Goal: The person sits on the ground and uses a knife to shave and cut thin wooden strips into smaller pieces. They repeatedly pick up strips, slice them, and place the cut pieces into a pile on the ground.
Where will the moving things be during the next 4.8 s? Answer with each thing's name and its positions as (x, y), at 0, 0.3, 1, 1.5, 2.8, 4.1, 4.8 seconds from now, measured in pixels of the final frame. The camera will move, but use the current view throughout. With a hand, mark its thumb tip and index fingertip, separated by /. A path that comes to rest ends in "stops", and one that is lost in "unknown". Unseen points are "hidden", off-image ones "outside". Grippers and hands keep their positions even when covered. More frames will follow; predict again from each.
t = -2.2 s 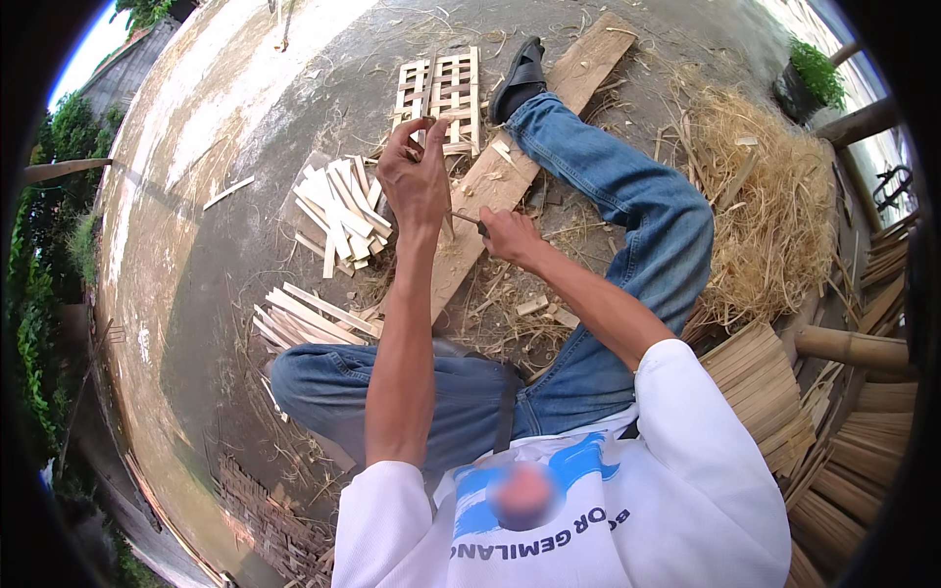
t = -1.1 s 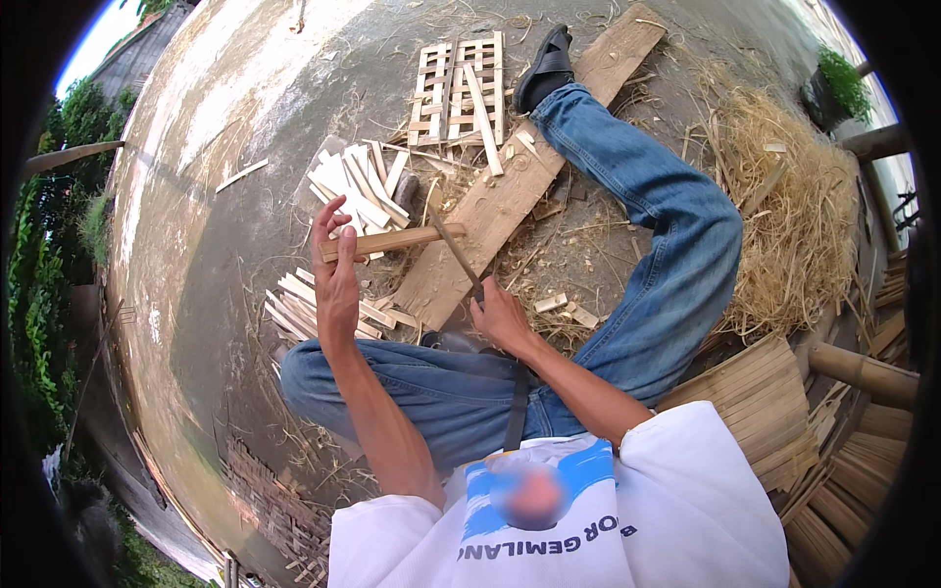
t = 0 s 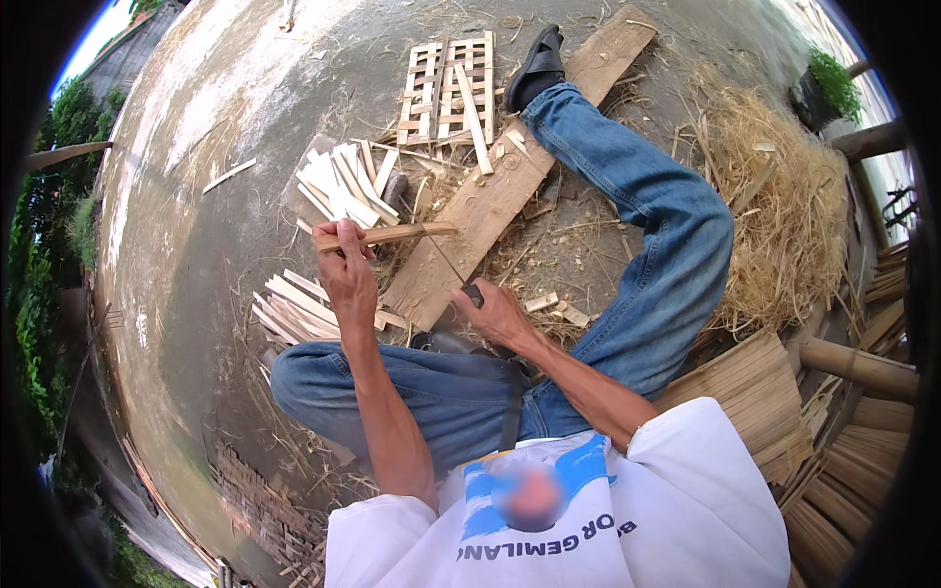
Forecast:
black-handled knife: (456, 272) (480, 270) (439, 269) (477, 265) (533, 157) (489, 255) (464, 240)
flat bamboo strip: (387, 235) (383, 234) (383, 235) (389, 199) (431, 155) (400, 211) (402, 204)
left hand: (340, 221)/(351, 232) (342, 220)/(340, 209) (337, 227)/(342, 224) (405, 207)/(409, 203) (442, 218)/(450, 219) (335, 204)/(339, 197) (356, 210)/(357, 203)
right hand: (456, 295)/(473, 303) (476, 290)/(492, 304) (451, 301)/(468, 302) (472, 296)/(488, 308) (517, 191)/(526, 202) (479, 285)/(498, 283) (467, 267)/(478, 286)

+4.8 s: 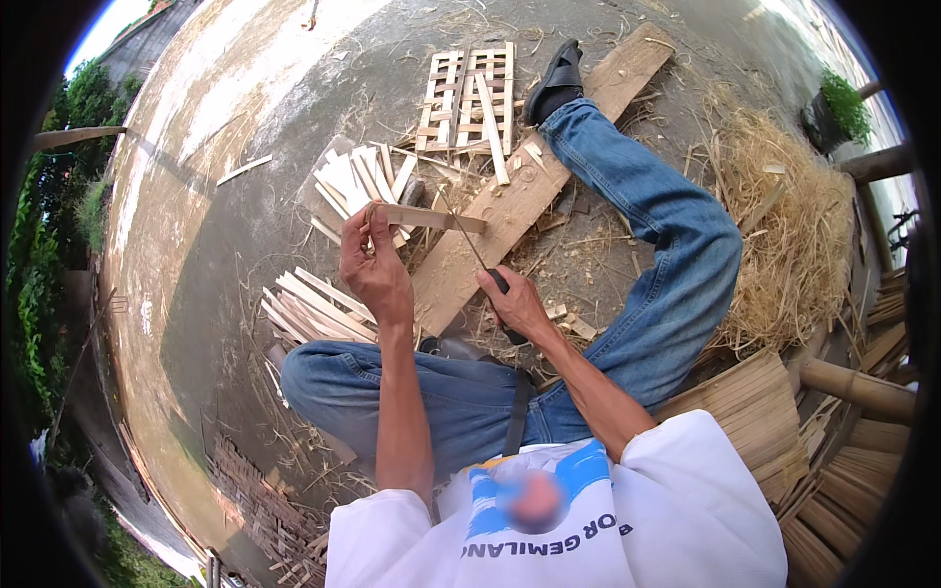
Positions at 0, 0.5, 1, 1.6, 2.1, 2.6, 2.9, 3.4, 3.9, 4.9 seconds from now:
black-handled knife: (479, 256) (477, 270) (459, 278) (484, 273) (492, 280) (478, 277) (495, 276) (499, 271) (513, 232) (489, 214)
flat bamboo strip: (423, 218) (424, 230) (418, 235) (419, 229) (419, 233) (420, 235) (423, 236) (410, 240) (422, 209) (467, 234)
left hand: (378, 221)/(379, 214) (372, 224)/(374, 217) (371, 230)/(367, 236) (369, 224)/(367, 229) (370, 224)/(368, 231) (368, 228)/(366, 228) (372, 224)/(372, 228) (349, 226)/(348, 221) (456, 243)/(438, 234) (486, 294)/(491, 285)
right hand: (481, 282)/(490, 301) (481, 288)/(493, 307) (460, 296)/(472, 317) (481, 286)/(491, 304) (488, 289)/(494, 311) (477, 295)/(488, 313) (489, 294)/(498, 310) (497, 285)/(504, 307) (486, 264)/(494, 277) (516, 230)/(526, 226)

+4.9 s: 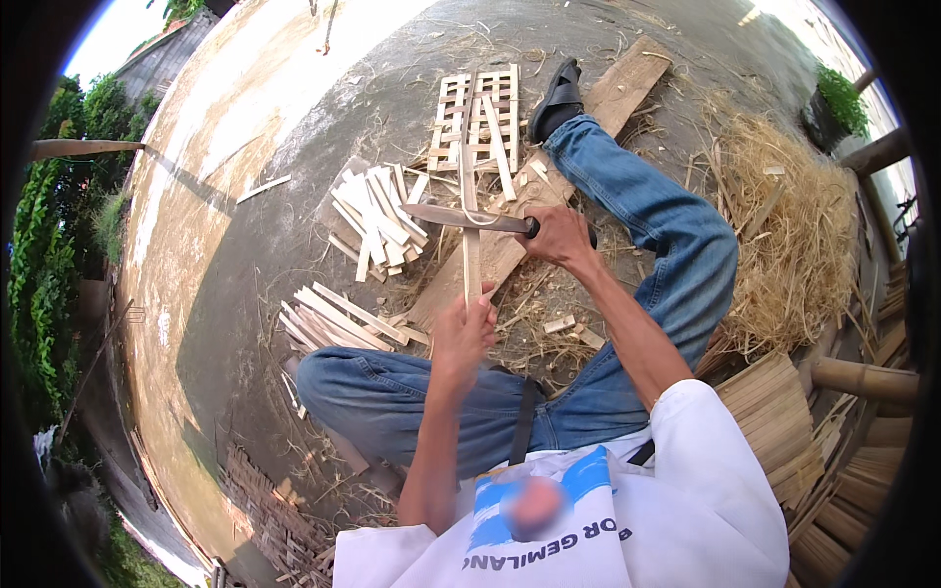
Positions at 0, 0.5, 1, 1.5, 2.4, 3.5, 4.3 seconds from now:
black-handled knife: (493, 222) (474, 258) (463, 277) (475, 262) (485, 256) (512, 257) (506, 268)
flat bamboo strip: (470, 240) (450, 236) (433, 242) (457, 279) (483, 295) (389, 239) (419, 232)
left hand: (489, 296)/(494, 289) (462, 301)/(473, 293) (456, 315)/(463, 308) (470, 345)/(478, 332) (483, 377)/(493, 367) (462, 284)/(458, 269) (362, 229)/(365, 212)
right hand: (518, 237)/(528, 233) (511, 277)/(521, 273) (500, 265)/(509, 256) (510, 270)/(516, 263) (520, 262)/(532, 254) (499, 297)/(504, 302) (492, 297)/(508, 299)

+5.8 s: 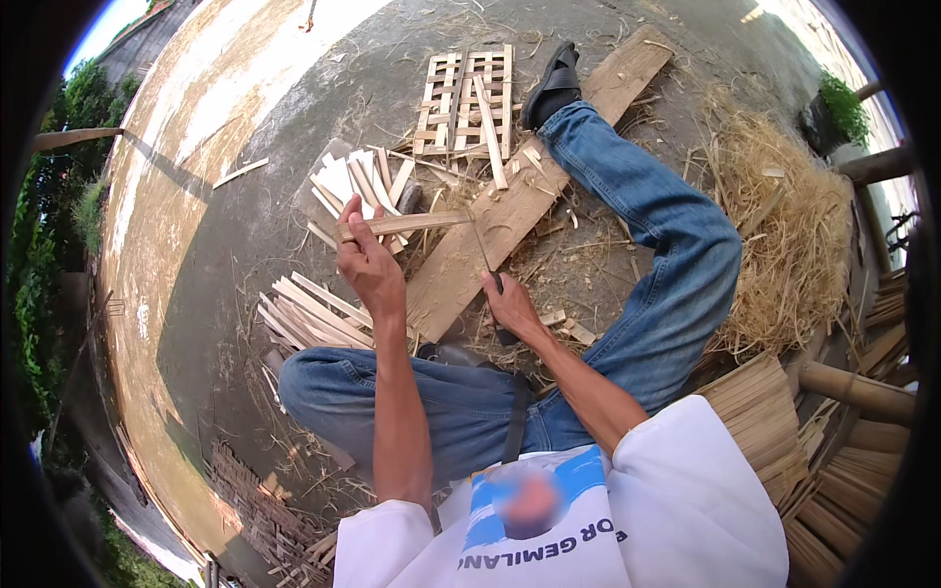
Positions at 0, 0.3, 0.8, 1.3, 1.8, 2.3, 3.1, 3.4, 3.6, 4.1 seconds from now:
black-handled knife: (488, 265) (472, 259) (492, 255) (503, 257) (506, 256) (510, 249) (504, 181) (494, 141) (494, 152) (506, 169)
flat bamboo strip: (407, 223) (402, 222) (406, 211) (410, 200) (404, 190) (433, 197) (487, 177) (499, 194) (495, 195) (485, 210)
left hand: (352, 218)/(355, 198) (342, 215)/(343, 199) (348, 209)/(357, 195) (357, 192)/(364, 184) (376, 162)/(377, 161) (413, 181)/(411, 174) (493, 202)/(476, 155) (492, 213)/(490, 162) (497, 211)/(489, 163) (481, 210)/(481, 193)
right hand: (482, 276)/(490, 296) (464, 286)/(480, 294) (480, 279)/(496, 292) (494, 270)/(502, 295) (503, 265)/(502, 287) (505, 261)/(501, 281) (510, 237)/(499, 219) (499, 221)/(517, 208) (501, 223)/(516, 212) (496, 232)/(505, 209)

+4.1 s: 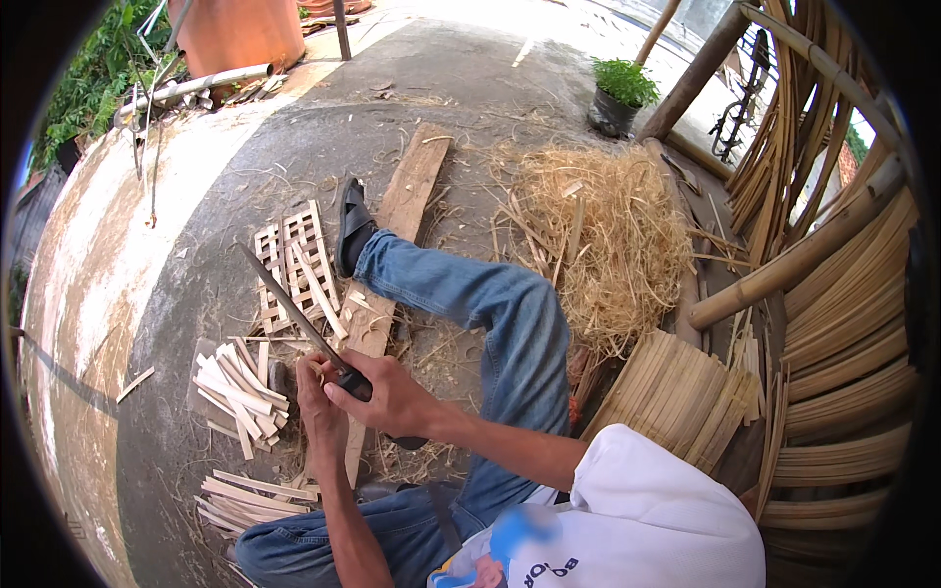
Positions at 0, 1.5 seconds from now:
flat bamboo strip: (329, 370) (327, 352)
left hand: (326, 372)/(320, 358) (346, 371)/(308, 344)
right hand: (329, 390)/(331, 369) (348, 369)/(353, 405)

